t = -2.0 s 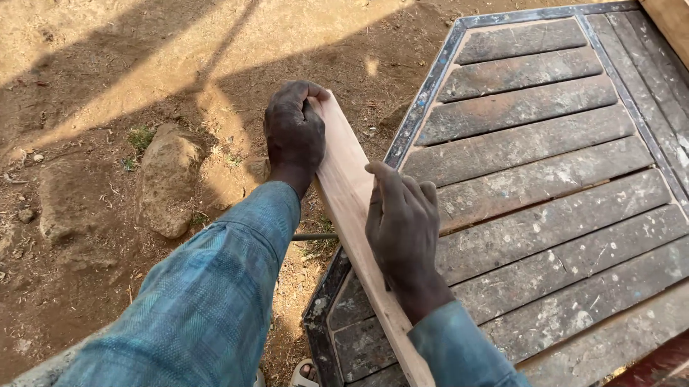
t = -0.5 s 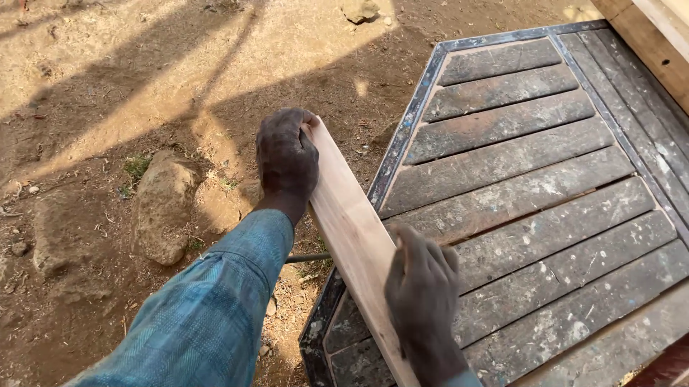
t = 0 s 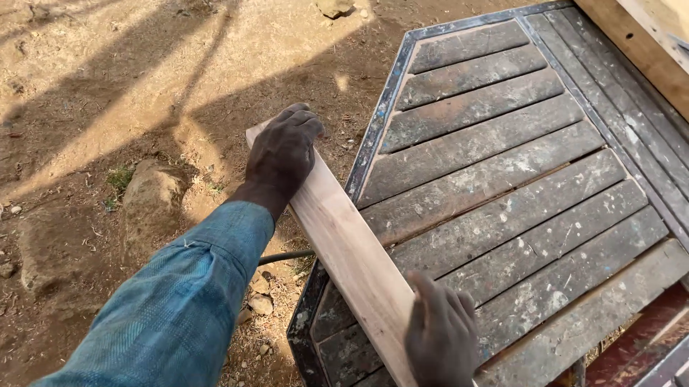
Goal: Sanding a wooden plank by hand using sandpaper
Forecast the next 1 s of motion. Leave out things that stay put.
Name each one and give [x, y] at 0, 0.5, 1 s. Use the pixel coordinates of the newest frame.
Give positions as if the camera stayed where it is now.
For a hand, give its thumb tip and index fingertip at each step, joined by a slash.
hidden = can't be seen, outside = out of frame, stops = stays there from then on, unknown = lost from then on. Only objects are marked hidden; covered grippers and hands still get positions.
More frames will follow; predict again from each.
pale wooden plank: [353, 258] [356, 274] [367, 294]
small piece of sandpaper: [418, 298] [461, 324] outside
left hand: [309, 139]/[324, 137] [335, 164]/[321, 140] [339, 171]/[317, 139]
right hand: [414, 295]/[411, 279] [449, 320]/[447, 301] outside

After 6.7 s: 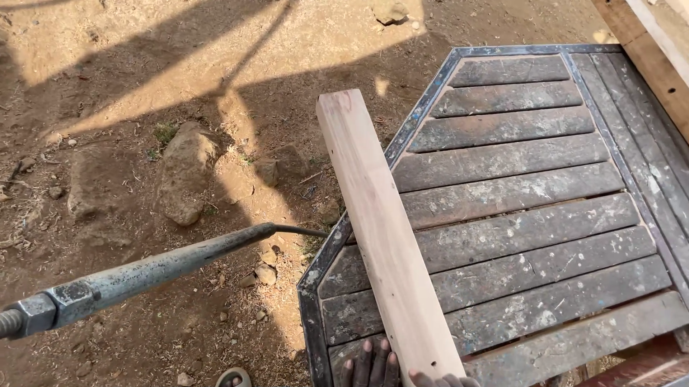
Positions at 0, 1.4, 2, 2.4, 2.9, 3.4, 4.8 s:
left hand: [396, 372]/[393, 352] outside/[397, 351] [393, 374]/[390, 347] outside/[397, 354] [400, 381]/[397, 358] [400, 375]/[395, 354] [398, 368]/[395, 356]
right hand: [417, 347]/[408, 332] outside/[406, 379] [380, 348]/[380, 326] [357, 202]/[352, 186] [360, 239]/[356, 229] [375, 332]/[371, 318] [368, 152]/[363, 137]

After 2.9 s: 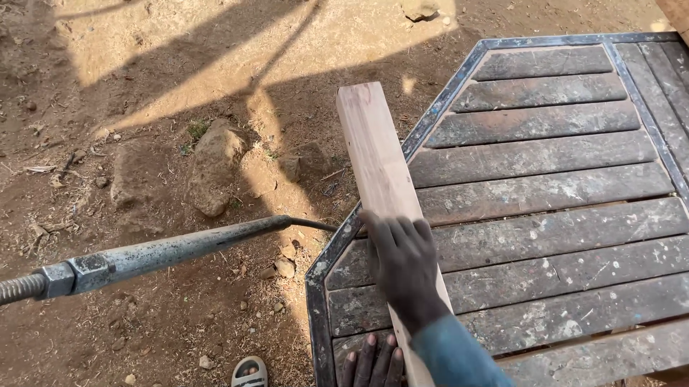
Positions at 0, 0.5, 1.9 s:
right hand: [364, 227]/[361, 216] [372, 319]/[370, 306] [378, 139]/[373, 124]

